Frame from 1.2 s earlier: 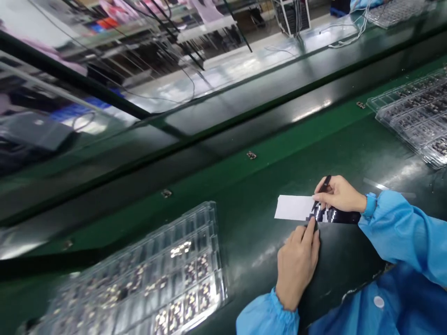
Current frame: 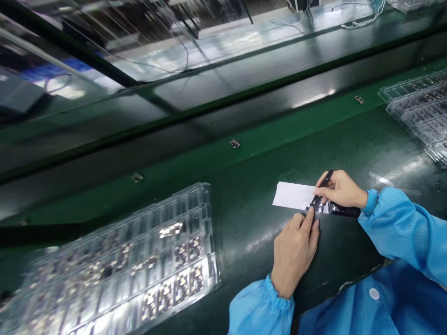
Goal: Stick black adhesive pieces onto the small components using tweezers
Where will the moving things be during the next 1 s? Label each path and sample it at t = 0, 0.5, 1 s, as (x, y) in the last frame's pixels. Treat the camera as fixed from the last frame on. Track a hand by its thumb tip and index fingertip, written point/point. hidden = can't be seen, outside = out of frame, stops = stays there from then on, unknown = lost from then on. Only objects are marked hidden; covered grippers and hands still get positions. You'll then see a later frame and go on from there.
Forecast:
black tweezers: (322, 187) (325, 185) (334, 175)
small metallic component: (310, 210) (311, 209) (201, 245)
left hand: (315, 224)/(312, 210) (315, 223)/(312, 209) (222, 230)/(222, 225)
right hand: (309, 194)/(317, 190) (309, 191)/(317, 190) (324, 179)/(329, 180)

